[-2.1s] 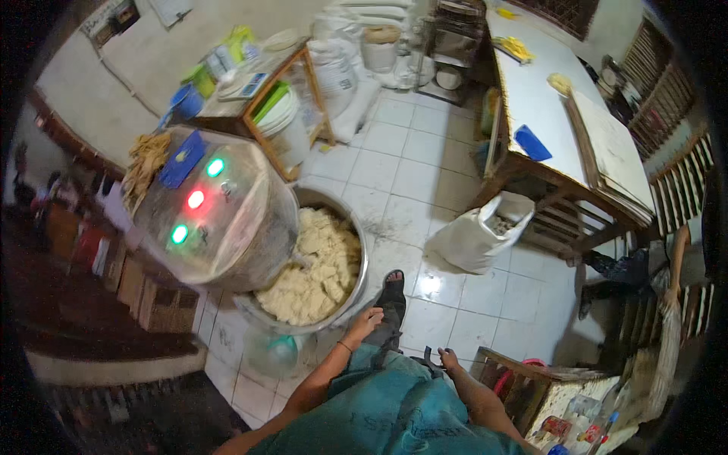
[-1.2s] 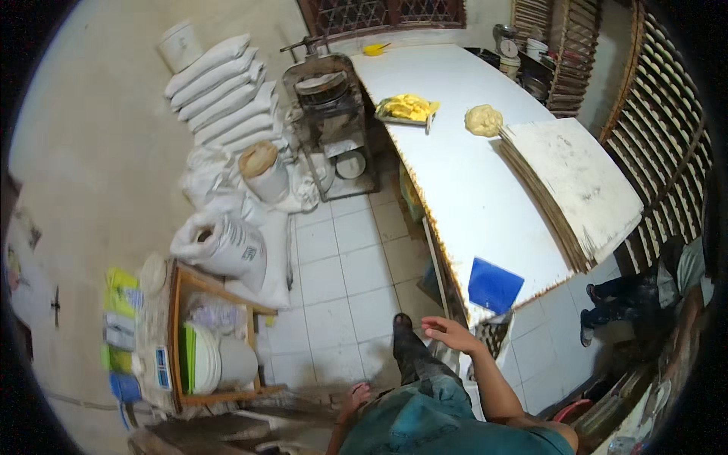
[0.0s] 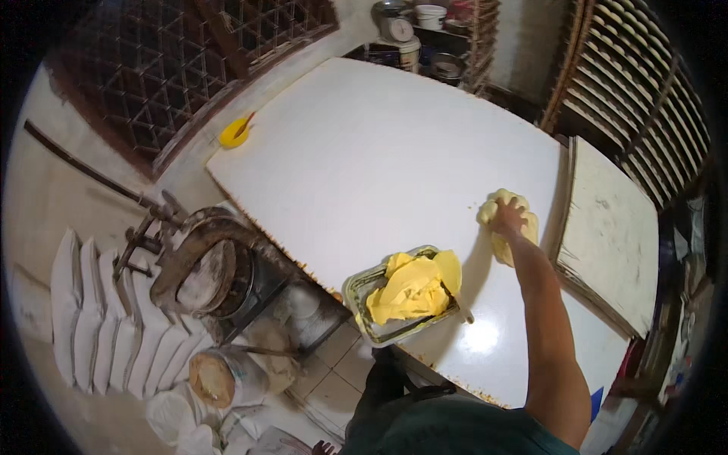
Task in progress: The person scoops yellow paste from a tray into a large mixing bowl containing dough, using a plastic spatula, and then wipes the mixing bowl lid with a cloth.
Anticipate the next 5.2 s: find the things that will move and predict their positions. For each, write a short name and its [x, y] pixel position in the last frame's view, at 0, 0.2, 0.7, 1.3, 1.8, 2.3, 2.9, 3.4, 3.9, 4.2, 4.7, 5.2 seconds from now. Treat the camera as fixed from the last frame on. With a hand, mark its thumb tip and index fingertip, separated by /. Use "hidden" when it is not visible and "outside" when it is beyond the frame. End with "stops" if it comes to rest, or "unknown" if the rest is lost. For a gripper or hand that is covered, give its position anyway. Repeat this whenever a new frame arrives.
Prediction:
lump of pale dough: [507, 225] [515, 228] [596, 337] [569, 361] [561, 362] [571, 363] stops
rectangular metal tray of yellow paste: [402, 296] [402, 296] [402, 296] [402, 296] [402, 296] [406, 285] [394, 291] [394, 292] [385, 288] [383, 288] [440, 336] [491, 376]
plastic spatula with white handle: [454, 282] [454, 282] [454, 282] [454, 282] [454, 282] [458, 272] [447, 263] [427, 243] [408, 242] [385, 251] [451, 318] [576, 436]
left hand: [318, 436]/[322, 436] [315, 405]/[319, 405] [357, 376]/[356, 372] [373, 374]/[371, 371] [366, 343]/[369, 337] [377, 335]/[377, 335] [363, 331]/[365, 321] [367, 332]/[371, 318] [356, 331]/[358, 308] [351, 329]/[351, 305] [378, 342]/[393, 319] [429, 349]/[454, 343]
right hand: [491, 228]/[499, 200] [505, 222]/[505, 212] [614, 321]/[620, 309] [569, 350]/[589, 334] [558, 373]/[568, 358] [464, 314]/[478, 304] [474, 303]/[479, 294] [454, 241]/[463, 243] [433, 243]/[441, 244] [407, 252]/[416, 252] [463, 324]/[475, 314] [560, 448]/[562, 449]

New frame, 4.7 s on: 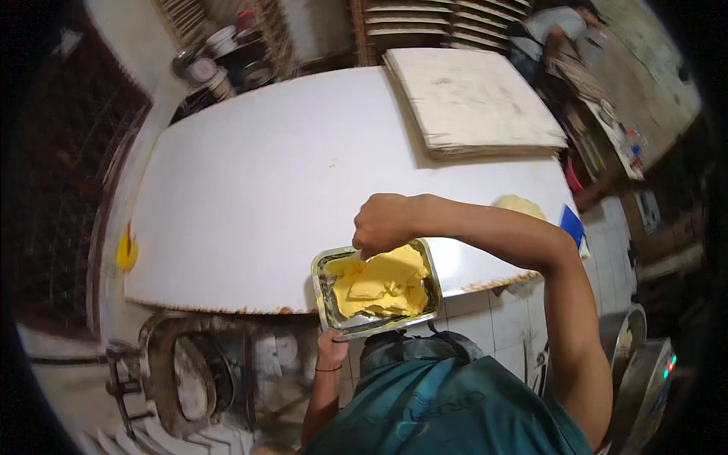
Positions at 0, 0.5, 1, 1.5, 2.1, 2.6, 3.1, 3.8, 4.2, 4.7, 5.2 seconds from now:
rectangular metal tray of yellow paste: [377, 287] [440, 281] [453, 278] [462, 273] [469, 271] [465, 268] [453, 275] [445, 279] [446, 278] [447, 286] [453, 295]
plastic spatula with white handle: [350, 262] [554, 257] [519, 287] [507, 295] [492, 305] [475, 320] [432, 332] [416, 334] [415, 337] [411, 342] [417, 344]
left hand: [339, 332]/[335, 306] [380, 304]/[397, 284] [393, 272]/[416, 262] [408, 254]/[428, 248] [417, 248]/[439, 240] [420, 234]/[442, 230] [423, 226]/[446, 229] [415, 221]/[428, 222] [433, 216]/[462, 225] [423, 227]/[456, 227] [429, 236]/[454, 242]
right hand: [371, 261]/[376, 246] [566, 280]/[571, 279] [537, 306]/[539, 306] [524, 311]/[520, 320] [506, 316]/[501, 327] [477, 335]/[478, 330] [440, 345]/[428, 338] [418, 347]/[402, 341] [417, 351]/[400, 344] [410, 351]/[394, 347] [408, 356]/[394, 353]

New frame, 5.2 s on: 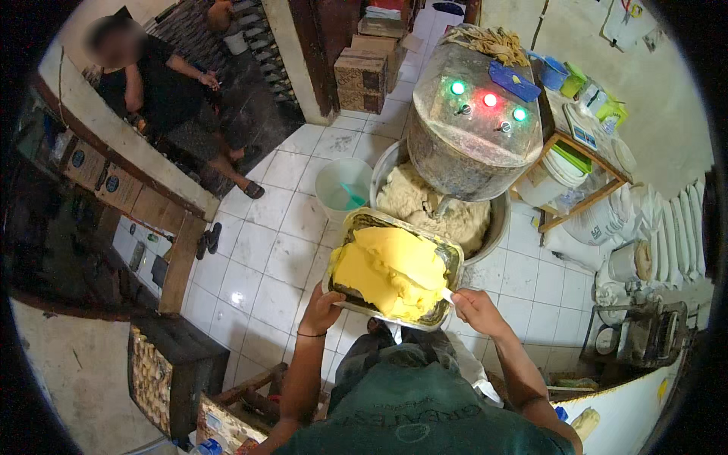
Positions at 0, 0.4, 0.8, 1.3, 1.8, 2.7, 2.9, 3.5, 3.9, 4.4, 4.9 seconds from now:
rectangular metal tray of yellow paste: [394, 268] [398, 261] [396, 251] [377, 251] [323, 303] [335, 280] [325, 286] [324, 303] [344, 294] [358, 285] [370, 270]
plastic spatula with white handle: [441, 291] [444, 282] [447, 274] [454, 228] [429, 238] [395, 232] [366, 247] [337, 278] [339, 267] [350, 260] [356, 241]
left hand: [340, 300]/[342, 276] [345, 293]/[348, 270] [349, 288]/[348, 266] [335, 291]/[335, 272] [305, 354]/[301, 344] [307, 327]/[306, 316] [301, 341]/[299, 334] [293, 348]/[281, 319] [308, 334]/[305, 307] [324, 322]/[321, 296] [336, 305]/[337, 284]
right hand: [456, 296]/[457, 310] [459, 285]/[455, 300] [461, 281]/[458, 297] [484, 248]/[478, 266] [445, 253]/[447, 248] [440, 239]/[435, 237] [401, 247]/[405, 244] [366, 277]/[364, 273] [368, 266]/[369, 272] [370, 254]/[374, 262] [383, 237]/[390, 249]

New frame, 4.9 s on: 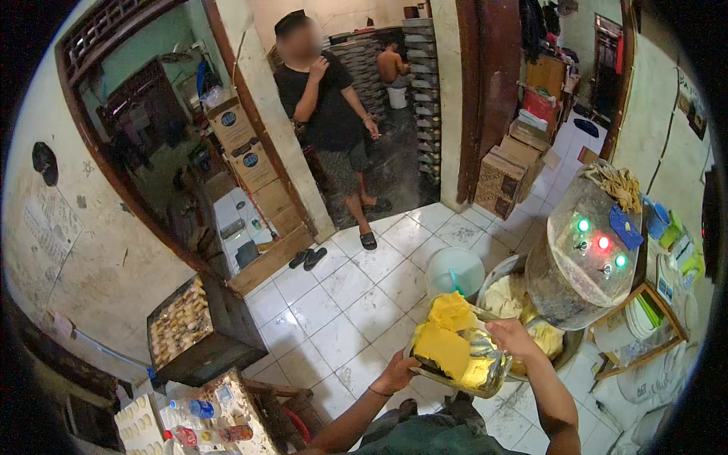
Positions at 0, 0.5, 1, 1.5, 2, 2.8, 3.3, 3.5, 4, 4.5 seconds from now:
rectangular metal tray of yellow paste: [460, 346] [460, 333] [415, 359] [423, 354] [427, 359] [399, 355] [389, 359] [387, 366] [397, 376] [397, 372]
plastic spatula with white handle: [466, 318] [546, 278] [505, 341] [507, 347] [507, 338] [505, 320] [436, 331] [412, 336] [413, 368] [441, 374]
left hand: [418, 362]/[426, 346] [418, 363]/[422, 350] [403, 407]/[391, 399] [401, 404]/[396, 390] [408, 410]/[400, 397] [370, 402]/[367, 388] [339, 397]/[342, 383] [335, 402]/[339, 386] [341, 404]/[342, 391] [334, 396]/[345, 383]
right hand: [489, 324]/[488, 335] [549, 304]/[546, 299] [513, 355]/[520, 354] [515, 358]/[521, 357] [516, 360]/[522, 360] [521, 341]/[522, 348] [484, 334]/[489, 335] [455, 342]/[463, 330] [434, 356]/[437, 351] [467, 352]/[472, 353]

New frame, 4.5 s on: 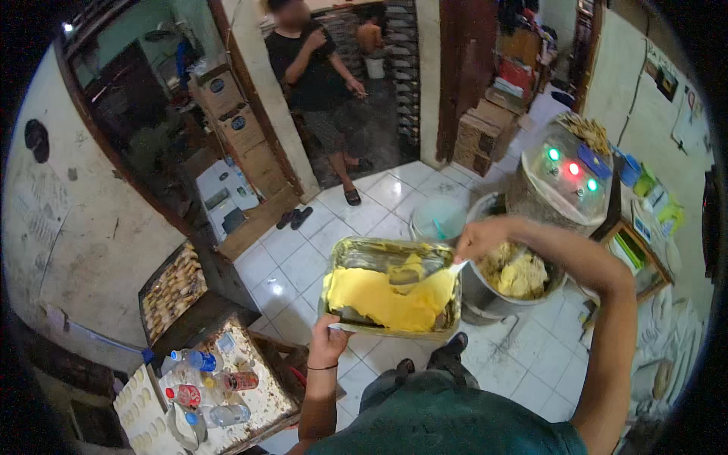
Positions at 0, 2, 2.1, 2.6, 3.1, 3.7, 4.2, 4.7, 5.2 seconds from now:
rectangular metal tray of yellow paste: [391, 288] [447, 262] [449, 262] [447, 256] [449, 263] stops
plastic spatula with white handle: [436, 284] [460, 291] [459, 292] [459, 284] [469, 286] stops
left hand: [332, 318]/[341, 304] [403, 295]/[406, 278] [404, 295]/[407, 279] [412, 295]/[411, 277] [409, 300]/[411, 281] [409, 297]/[411, 277] [410, 292]/[412, 275] [414, 293]/[415, 281] [416, 290]/[417, 278]
right hand: [460, 259]/[463, 263] [476, 307]/[467, 320] [477, 308]/[467, 321] [475, 300]/[464, 310] [488, 295]/[477, 305] [488, 292]/[479, 302] [486, 292]/[474, 300] [478, 299]/[477, 302] [483, 300]/[475, 311]

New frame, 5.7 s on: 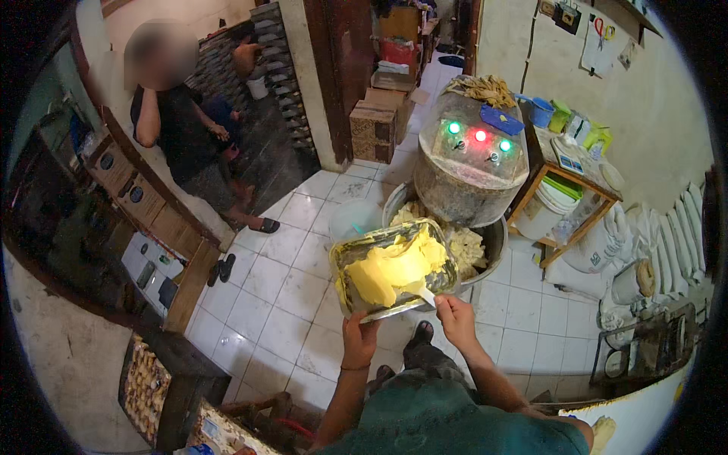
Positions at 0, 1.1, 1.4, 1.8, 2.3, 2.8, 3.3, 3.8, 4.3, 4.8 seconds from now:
rectangular metal tray of yellow paste: [394, 270] [408, 242] [397, 247] [335, 291] [348, 293] [360, 273] [358, 290] [362, 309] [389, 297] [352, 304]
plastic spatula with white handle: [414, 286] [450, 240] [467, 228] [445, 261] [426, 258] [400, 235] [394, 295] [395, 308] [412, 301] [429, 227]
left hand: [361, 312]/[363, 301] [378, 275]/[379, 266] [368, 282]/[371, 274] [318, 329]/[320, 323] [340, 331]/[333, 326] [339, 318]/[339, 312] [343, 327]/[334, 312] [341, 351]/[335, 331] [356, 330]/[358, 325] [333, 340]/[337, 337]
right hand: [439, 300]/[436, 307] [472, 256]/[471, 260] [487, 249]/[486, 254] [439, 272]/[441, 274] [444, 267]/[440, 268] [432, 236]/[431, 237] [414, 286]/[418, 296] [420, 299]/[419, 308] [429, 300]/[437, 311] [452, 250]/[450, 243]

